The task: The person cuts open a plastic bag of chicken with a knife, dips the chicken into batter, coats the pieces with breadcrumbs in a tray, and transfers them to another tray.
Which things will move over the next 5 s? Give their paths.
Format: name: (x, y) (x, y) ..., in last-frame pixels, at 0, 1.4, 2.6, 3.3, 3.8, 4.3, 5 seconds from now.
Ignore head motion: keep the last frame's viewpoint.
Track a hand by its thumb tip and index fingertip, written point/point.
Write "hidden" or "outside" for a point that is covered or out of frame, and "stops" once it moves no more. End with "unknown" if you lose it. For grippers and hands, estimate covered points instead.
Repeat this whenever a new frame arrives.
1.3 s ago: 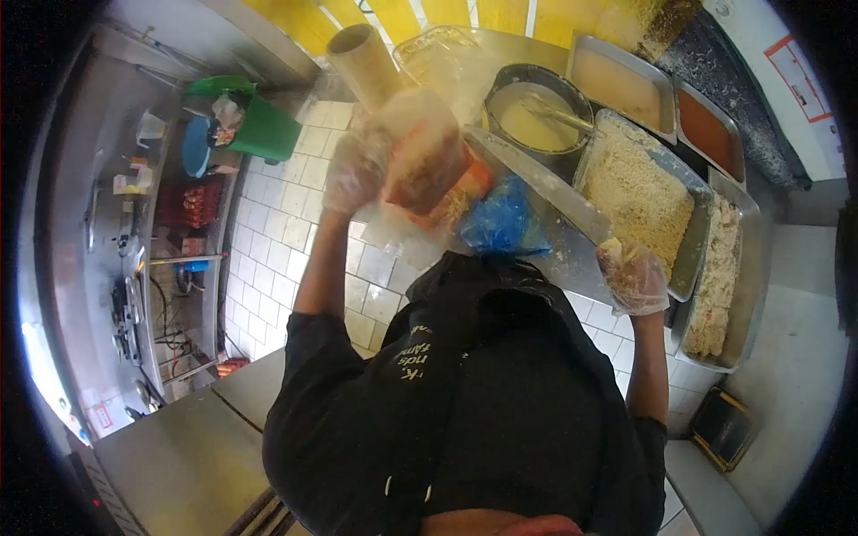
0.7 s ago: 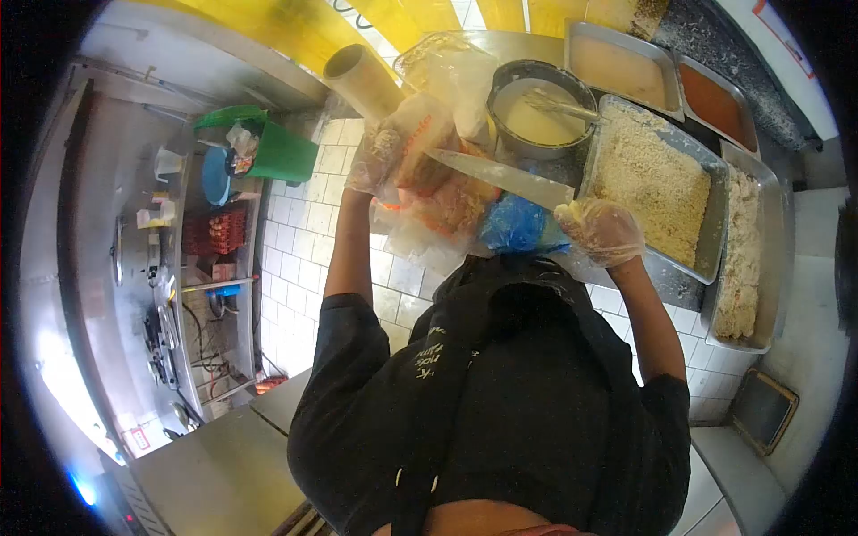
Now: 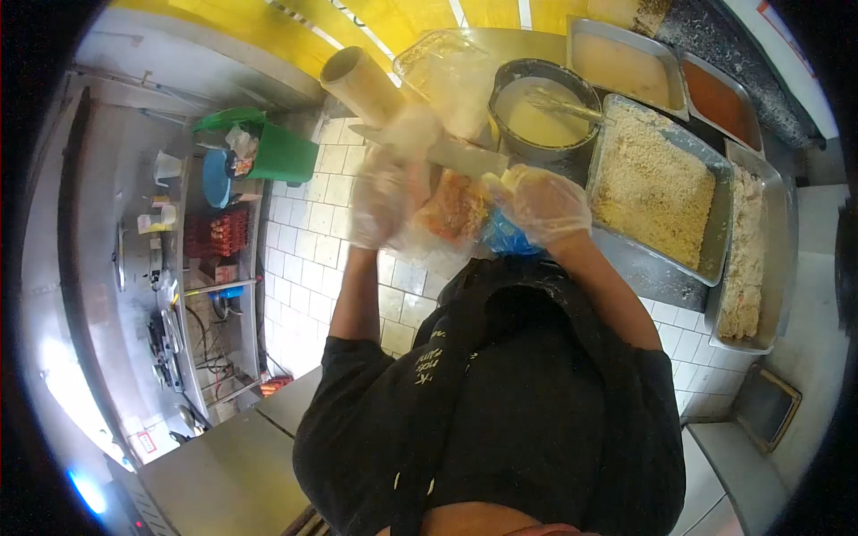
large knife with white handle: (453, 155) (565, 221) stops
clear chicken bag with orange stripe: (409, 167) (465, 181) (490, 210) (510, 211) (521, 192) (517, 182) (522, 204)
left hand: (400, 162)/(410, 149) (462, 160)/(449, 128) (452, 245)/(467, 198) (547, 198)/(534, 166) (428, 181)/(475, 186) (478, 219)/(481, 163) (470, 261)/(500, 194)
right hand: (490, 189)/(516, 192) (474, 209)/(478, 174) (545, 268)/(551, 230) (543, 210)/(537, 163) (584, 235)/(571, 195) (557, 205)/(574, 179) (579, 272)/(552, 227)

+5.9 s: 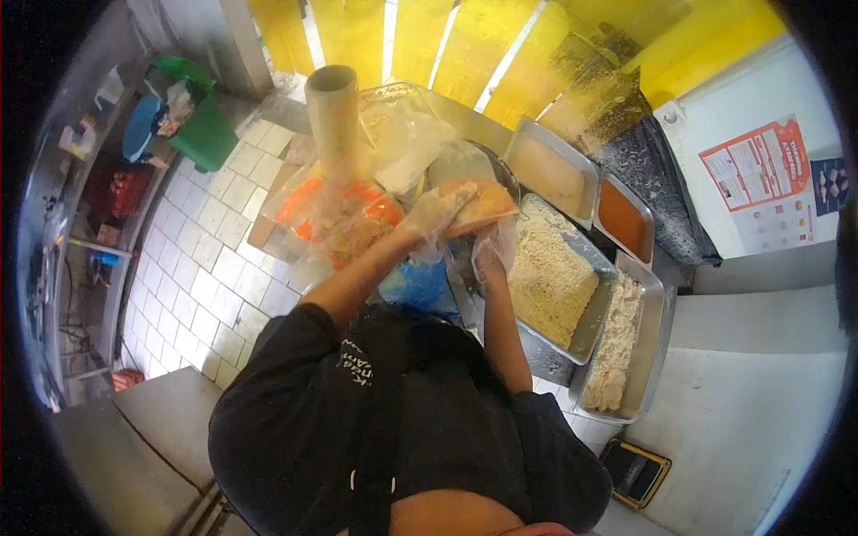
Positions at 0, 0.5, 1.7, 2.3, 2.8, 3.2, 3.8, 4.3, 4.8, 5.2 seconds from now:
clear chicken bag with orange stripe: (472, 205) (485, 199) (500, 159) (494, 168) (485, 171) (479, 170) (316, 195) (315, 204) (302, 196) (311, 211)
left hand: (470, 197)/(472, 187) (494, 183)/(499, 169) (493, 169)/(489, 156) (517, 164)/(504, 169) (468, 200)/(455, 192) (431, 202)/(435, 192) (289, 230)/(286, 222) (313, 240)/(275, 202) (315, 219)/(309, 209) (278, 232)/(255, 221)
right hand: (478, 226)/(487, 218) (520, 195)/(527, 190) (539, 123)/(535, 125) (522, 168)/(507, 162) (503, 167)/(505, 157) (529, 175)/(536, 154) (447, 250)/(447, 239) (404, 292)/(412, 279) (449, 275)/(458, 272) (456, 262)/(469, 257)

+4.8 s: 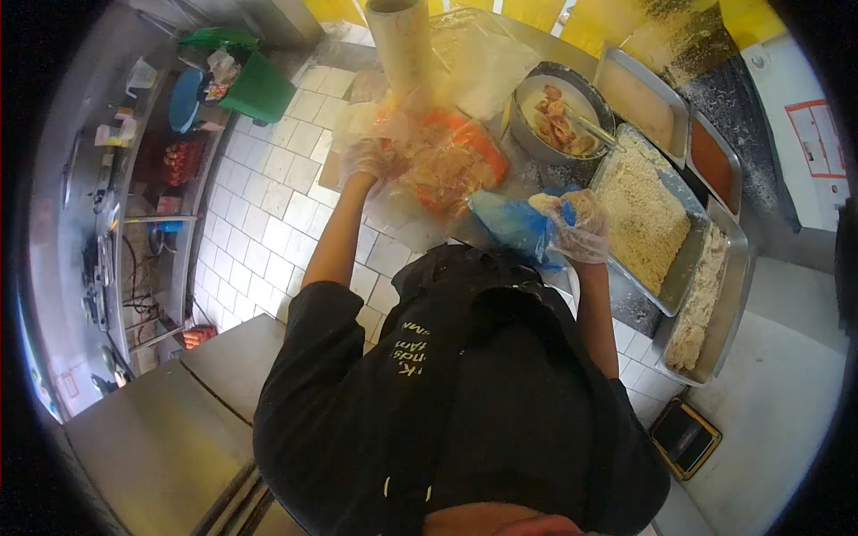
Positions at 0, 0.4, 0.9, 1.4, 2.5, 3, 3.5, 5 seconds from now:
large knife with white handle: (582, 218) (582, 218) (582, 218) hidden hidden (570, 266) (628, 305) (578, 197)
clear chicken bag with orange stripe: (375, 129) (389, 141) stops
clear chicken bag with orange stripe: (446, 167) (446, 167) (453, 174) (487, 170) (477, 167) (484, 167) (494, 163) (508, 138)
blue plastic bag: (519, 225) (527, 224) (614, 231) stops
left hand: (392, 151)/(384, 142) (352, 168)/(325, 159) (402, 224)/(390, 214) (447, 177)/(446, 165) (431, 131)/(426, 120) (456, 116)/(443, 100) (466, 119)/(466, 116) (457, 106)/(459, 98)
right hand: (550, 208)/(559, 205) (556, 194)/(568, 189) (608, 192)/(619, 175) (488, 219)/(493, 199) (582, 247)/(597, 234) (575, 291)/(578, 288) (622, 359)/(624, 360) (568, 205)/(582, 202)

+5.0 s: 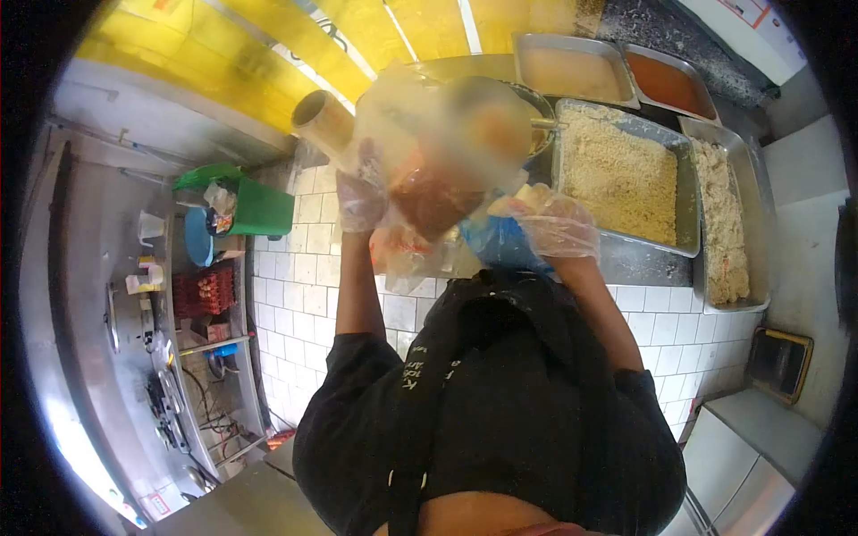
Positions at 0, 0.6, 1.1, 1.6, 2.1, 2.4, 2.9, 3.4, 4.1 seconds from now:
large knife with white handle: (507, 198) (633, 225) (611, 246) (620, 249) stops
clear chicken bag with orange stripe: (426, 181) (388, 187) (401, 187) (421, 177) (379, 216) (417, 225) (458, 233) (470, 176) (547, 103)
left hand: (389, 172)/(393, 163) (332, 174)/(342, 160) (345, 169)/(352, 161) (388, 190)/(388, 174) (365, 214)/(350, 212) (434, 247)/(420, 212) (427, 283)/(452, 249) (441, 193)/(438, 164) (548, 33)/(543, 35)
right hand: (511, 209)/(531, 198) (662, 278)/(664, 271) (630, 268)/(643, 254) (426, 235)/(437, 183) (419, 254)/(416, 229) (431, 235)/(418, 207) (468, 268)/(454, 256) (508, 200)/(518, 161) (576, 127)/(600, 112)

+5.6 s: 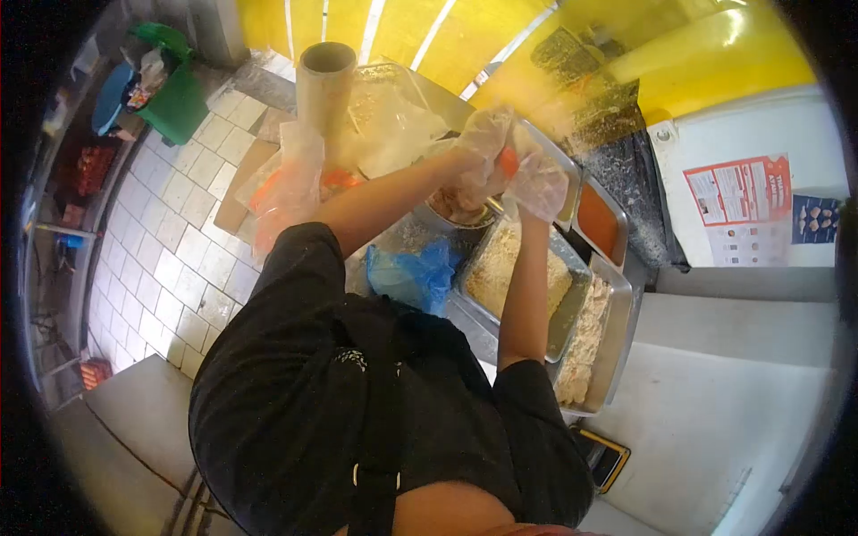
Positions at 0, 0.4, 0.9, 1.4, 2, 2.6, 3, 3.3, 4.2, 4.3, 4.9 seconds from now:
clear chicken bag with orange stripe: (499, 163) (508, 149) (501, 152) (380, 221) (372, 237) (394, 229) (387, 230) stops
metal tongs: (493, 205) (493, 205) (493, 205) (487, 190) (469, 210) (460, 194) (484, 171) (481, 182) (479, 171) (460, 173) (478, 200)
left hand: (507, 123)/(500, 117) (533, 98)/(521, 109) (524, 100)/(513, 101) (358, 183)/(353, 186) (362, 211)/(350, 208) (383, 236)/(376, 204) (377, 241)/(385, 218) (387, 239)/(382, 218) (378, 229)/(368, 211) (383, 228)/(370, 204) (383, 222)/(378, 206)
right hand: (522, 164)/(534, 155) (549, 149)/(549, 155) (541, 150)/(550, 145) (483, 193)/(495, 194) (489, 211)/(499, 209) (475, 198)/(484, 196) (515, 189)/(513, 181) (495, 196)/(501, 190) (503, 181)/(500, 178) (484, 178)/(482, 174) (482, 203)/(504, 208)

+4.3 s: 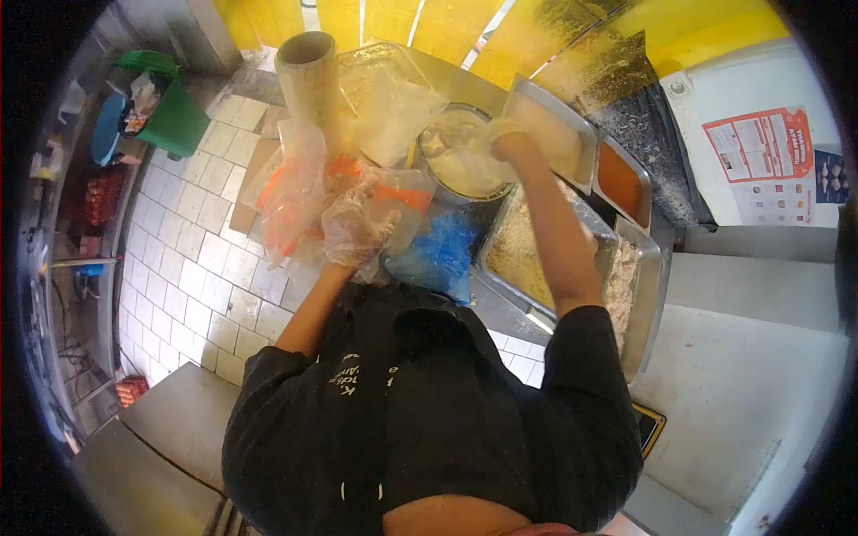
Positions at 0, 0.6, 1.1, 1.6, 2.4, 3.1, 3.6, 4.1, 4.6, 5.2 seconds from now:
metal tongs: (466, 145) (490, 171) (495, 185) stops
left hand: (391, 212)/(375, 189) (390, 206)/(382, 190) (493, 249)/(488, 229) (550, 232)/(545, 225) (643, 174)/(642, 164) (590, 180)/(589, 171) (612, 180)/(600, 167) (553, 245)/(541, 236) (472, 140)/(470, 135) (478, 137)/(478, 130)
right hand: (493, 147)/(491, 144) (494, 174)/(519, 176) (509, 191)/(544, 166) (549, 233)/(588, 196) (586, 191)/(618, 173) (575, 204)/(605, 181) (626, 186)/(663, 180) (619, 188)/(650, 200) (564, 260)/(582, 250) (546, 265)/(562, 256)

